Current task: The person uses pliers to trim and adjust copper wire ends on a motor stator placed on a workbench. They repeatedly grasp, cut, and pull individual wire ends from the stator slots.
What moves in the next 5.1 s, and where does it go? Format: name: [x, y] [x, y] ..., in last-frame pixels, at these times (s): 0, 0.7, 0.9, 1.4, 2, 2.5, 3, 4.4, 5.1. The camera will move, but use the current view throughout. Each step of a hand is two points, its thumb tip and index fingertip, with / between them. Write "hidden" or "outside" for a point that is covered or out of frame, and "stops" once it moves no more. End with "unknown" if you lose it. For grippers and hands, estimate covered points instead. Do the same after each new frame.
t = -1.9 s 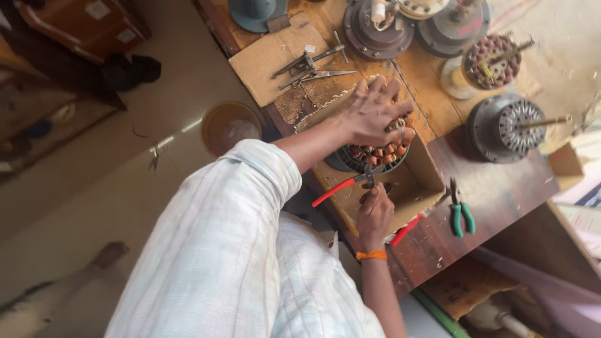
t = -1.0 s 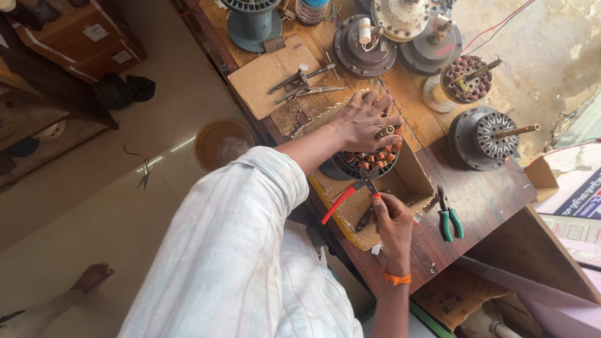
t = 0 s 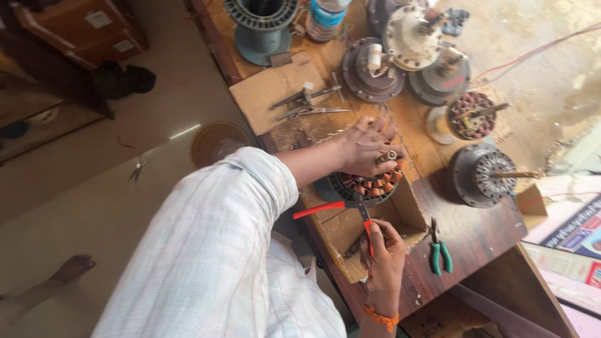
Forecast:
red-handled cutting pliers: [355, 208] [347, 214] [347, 217] [351, 220] [338, 252] [336, 220] [349, 220] [364, 230] [347, 223]
motor stator with copper coils: [368, 174] [372, 180] [362, 176] [362, 176] [362, 176] [377, 181] [375, 180] [355, 178] [370, 177]
left hand: [394, 168]/[401, 155] [398, 190]/[416, 159] [339, 176]/[339, 164] [306, 233]/[307, 226] [348, 222]/[339, 208] [400, 191]/[415, 164] [398, 186]/[411, 162] [341, 235]/[333, 254] [385, 177]/[387, 140]
right hand: [375, 226]/[368, 224] [364, 240]/[355, 228] [365, 240]/[357, 229] [366, 243]/[362, 227] [339, 228]/[317, 217] [319, 219]/[316, 223] [341, 235]/[347, 223] [366, 244]/[363, 230] [362, 241]/[356, 225]

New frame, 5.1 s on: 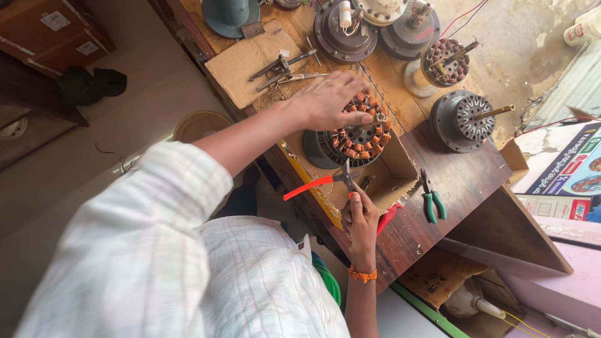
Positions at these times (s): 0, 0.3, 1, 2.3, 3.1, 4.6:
red-handled cutting pliers: [341, 181] [344, 173] [338, 174] [342, 169] [344, 167] [349, 174]
left hand: [371, 125]/[369, 90] [368, 130]/[390, 82] [384, 142]/[387, 122] [377, 135]/[385, 112] stops
right hand: [357, 195]/[349, 183] [359, 187]/[352, 175] [354, 180]/[347, 188] [355, 173]/[360, 175] [358, 181]/[361, 171] [363, 186]/[358, 182]

